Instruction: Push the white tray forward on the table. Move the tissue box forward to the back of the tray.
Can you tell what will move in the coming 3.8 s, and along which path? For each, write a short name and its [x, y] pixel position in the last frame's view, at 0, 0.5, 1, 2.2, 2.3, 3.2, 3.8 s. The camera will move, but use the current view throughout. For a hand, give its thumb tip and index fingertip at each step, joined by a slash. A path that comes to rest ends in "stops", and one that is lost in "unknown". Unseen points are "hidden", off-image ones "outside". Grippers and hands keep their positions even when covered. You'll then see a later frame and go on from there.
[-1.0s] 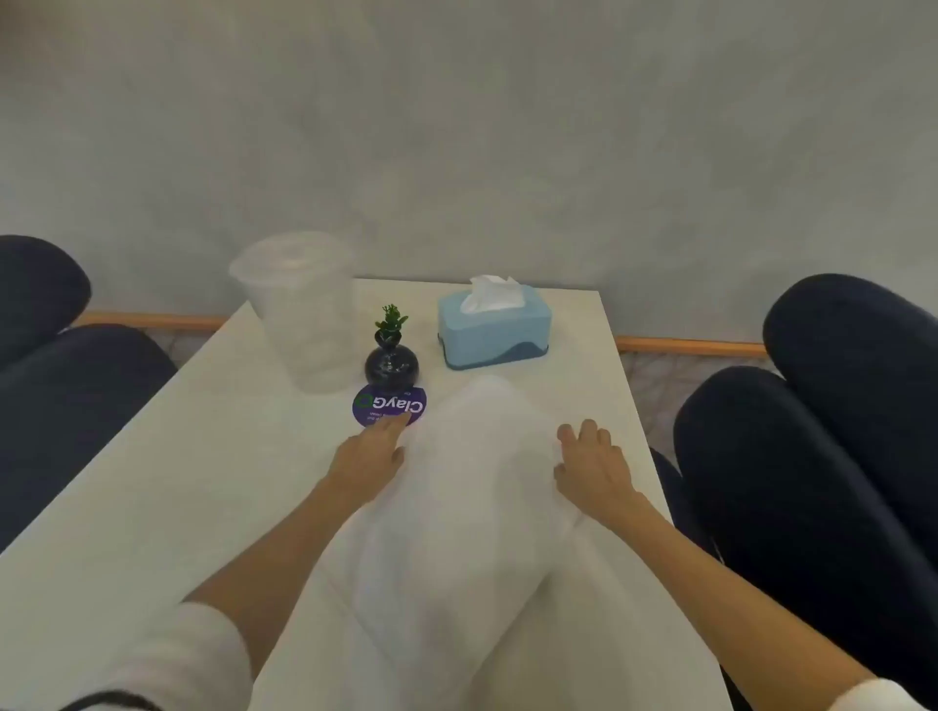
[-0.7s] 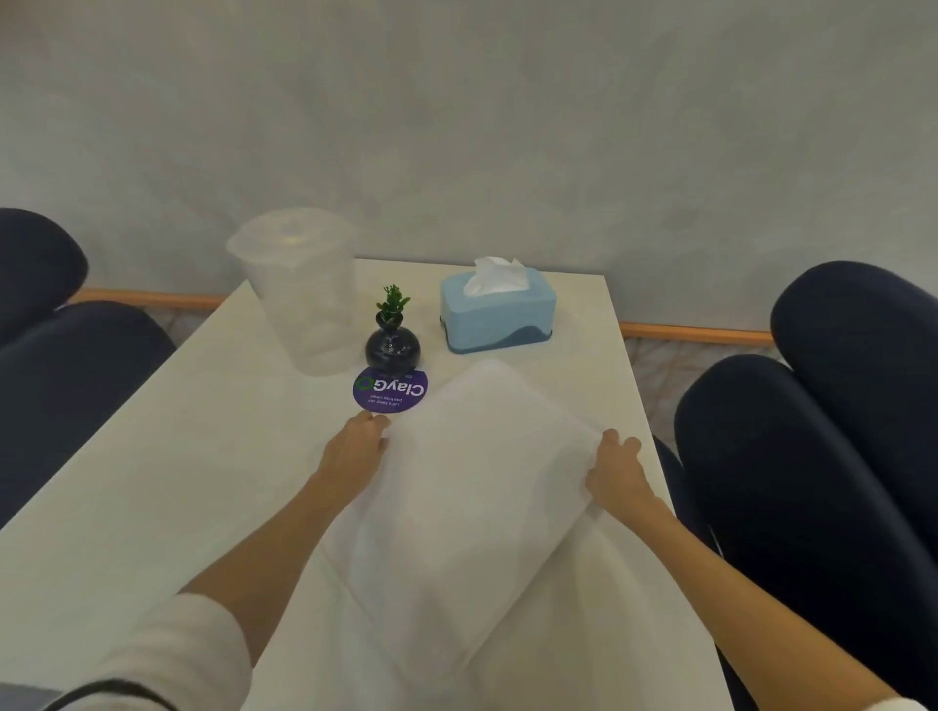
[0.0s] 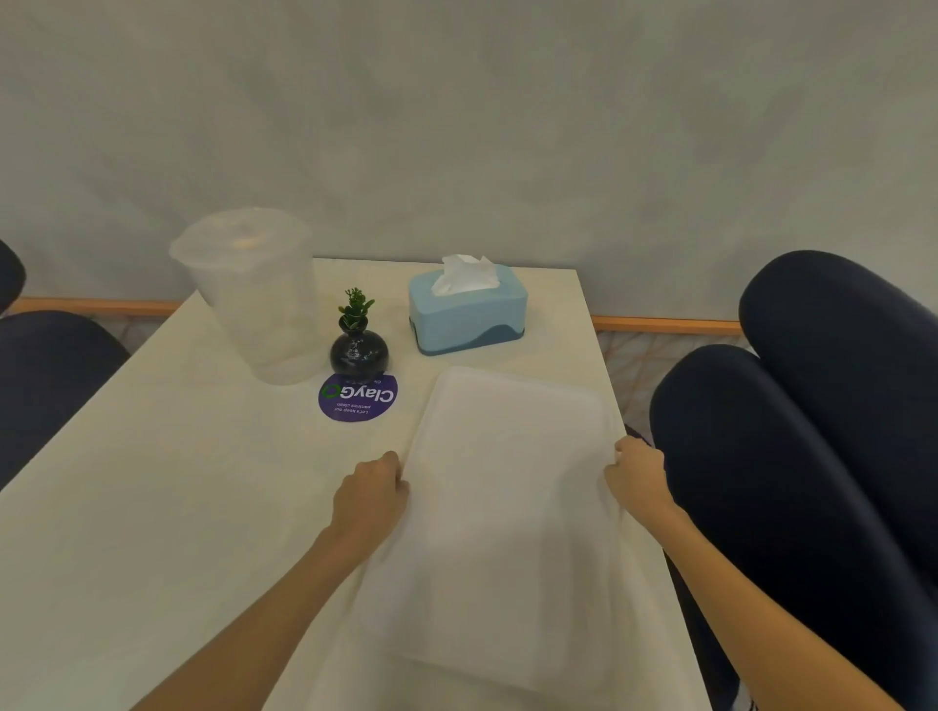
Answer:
white plastic tray: [498, 516] [527, 500] [536, 505] [522, 497] stops
light blue tissue box: [467, 308] [467, 308] [467, 308] [468, 302] [471, 301] [521, 275] [521, 264]
left hand: [398, 479]/[391, 479] [425, 481]/[420, 478] [431, 489]/[424, 488] [440, 295]/[421, 303] [441, 296]/[423, 300] [492, 264]/[479, 269] [495, 252]/[484, 257]
right hand: [618, 466]/[611, 468] [633, 442]/[621, 444] [631, 441]/[625, 440] [511, 286]/[527, 273] [512, 285]/[521, 276] [551, 270]/[562, 258] [549, 258]/[562, 249]

